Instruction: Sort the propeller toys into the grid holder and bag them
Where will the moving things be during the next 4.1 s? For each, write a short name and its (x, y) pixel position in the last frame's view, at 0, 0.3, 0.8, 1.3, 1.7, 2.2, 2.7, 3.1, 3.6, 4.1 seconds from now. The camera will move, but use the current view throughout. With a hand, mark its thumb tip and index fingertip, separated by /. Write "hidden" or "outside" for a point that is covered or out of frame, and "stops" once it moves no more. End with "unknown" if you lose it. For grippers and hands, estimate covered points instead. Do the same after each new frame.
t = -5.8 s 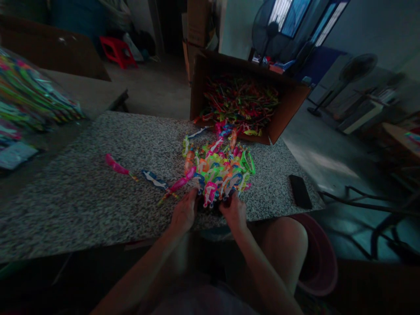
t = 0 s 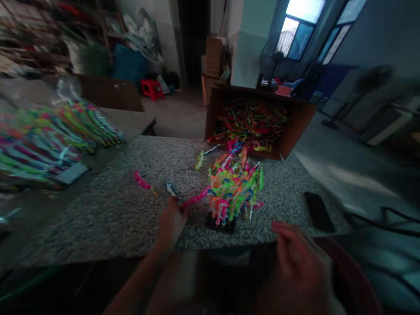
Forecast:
black grid holder with toys: (223, 213) (223, 213) (223, 213) (223, 213) (223, 213) (214, 205) (214, 209) stops
blue propeller toy: (172, 190) (175, 180) (176, 179) (181, 202) (207, 200) (194, 200) stops
yellow-green propeller toy: hidden (263, 177) (266, 179) (262, 205) (249, 206) hidden hidden hidden hidden hidden
pink propeller toy: (196, 199) (196, 199) (196, 199) (196, 199) (196, 199) (196, 199) (186, 207) (169, 204) (191, 220) (206, 209)
orange propeller toy: hidden hidden hidden hidden hidden hidden (250, 189) (253, 205) (232, 207) (236, 208)
left hand: (186, 207)/(177, 202) (181, 203)/(178, 206) (191, 196)/(188, 204) (206, 218)/(203, 217) (210, 218)/(211, 218) (203, 218)/(201, 212) (179, 214)/(183, 215) (175, 235)/(175, 233) (202, 230)/(200, 230) (206, 226)/(205, 223)
right hand: (273, 228)/(270, 222) (259, 209)/(262, 207) (270, 196)/(269, 198) (242, 222)/(245, 223) (236, 226)/(238, 226) (232, 216)/(233, 212) (258, 206)/(258, 208) (234, 224)/(237, 222) (226, 224)/(226, 222) (226, 224)/(226, 223)

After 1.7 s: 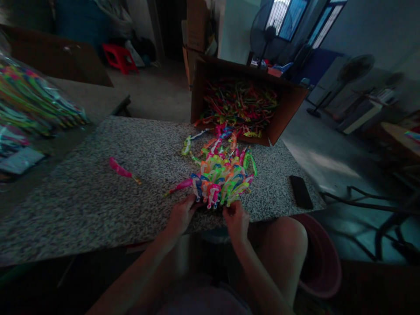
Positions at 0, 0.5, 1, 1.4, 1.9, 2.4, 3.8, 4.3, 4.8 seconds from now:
black grid holder with toys: (213, 196) (203, 191) (204, 195) (204, 195) (204, 195) (204, 196) (201, 194) stops
blue propeller toy: (196, 186) (181, 187) stops
pink propeller toy: (182, 186) (182, 186) (172, 192) (149, 193) (173, 209) (194, 193) hidden hidden hidden
orange propeller toy: hidden hidden (239, 174) (242, 189) (221, 192) (225, 193) (215, 190) hidden hidden
blue propeller toy: hidden hidden hidden hidden hidden hidden (236, 167) (265, 168) (259, 162)
left hand: (199, 203)/(200, 204) (192, 204)/(190, 198) (166, 201)/(169, 202) (163, 223)/(162, 220) (192, 216)/(190, 215) (196, 211)/(195, 208) (168, 168)/(170, 166) unknown
right hand: (226, 209)/(228, 209) (222, 200)/(223, 197) (246, 190)/(246, 192) (224, 207)/(227, 206) (216, 208)/(216, 207) (215, 208)/(216, 207) (238, 171)/(240, 167) (272, 162)/(270, 163) (255, 170)/(257, 175)

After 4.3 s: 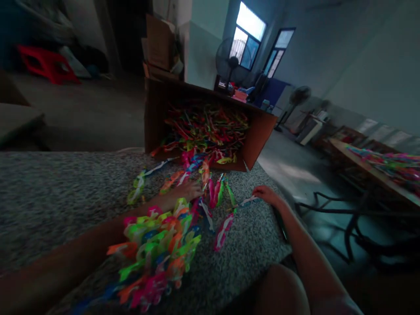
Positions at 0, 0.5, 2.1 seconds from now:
black grid holder with toys: (157, 267) (157, 267) (172, 259)
blue propeller toy: (248, 201) (241, 196) (203, 246)
blue propeller toy: hidden (138, 153) (137, 278)
right hand: (255, 194)/(253, 195) (237, 207)/(240, 213) (190, 284)/(201, 276)

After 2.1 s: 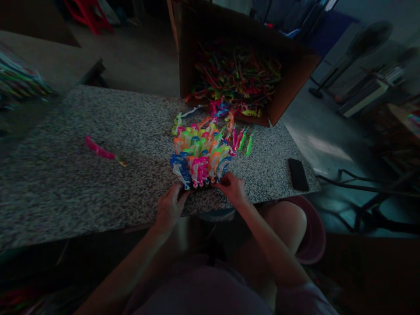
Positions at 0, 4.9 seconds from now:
black grid holder with toys: (200, 173) (189, 174)
left hand: (189, 191)/(186, 190) (52, 211)/(60, 217)
right hand: (213, 184)/(220, 184) (227, 154)/(221, 154)

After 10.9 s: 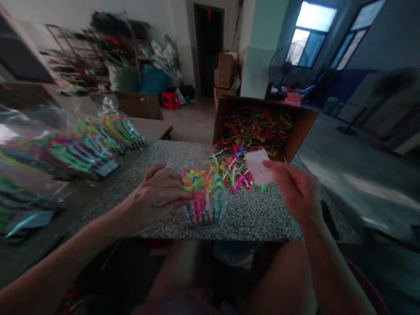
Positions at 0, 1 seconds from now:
black grid holder with toys: (203, 207) (186, 214)
clear plastic bag: (203, 192) (192, 197)
left hand: (187, 197)/(192, 196) (194, 196)/(175, 155)
right hand: (278, 174)/(266, 164) (210, 193)/(213, 191)

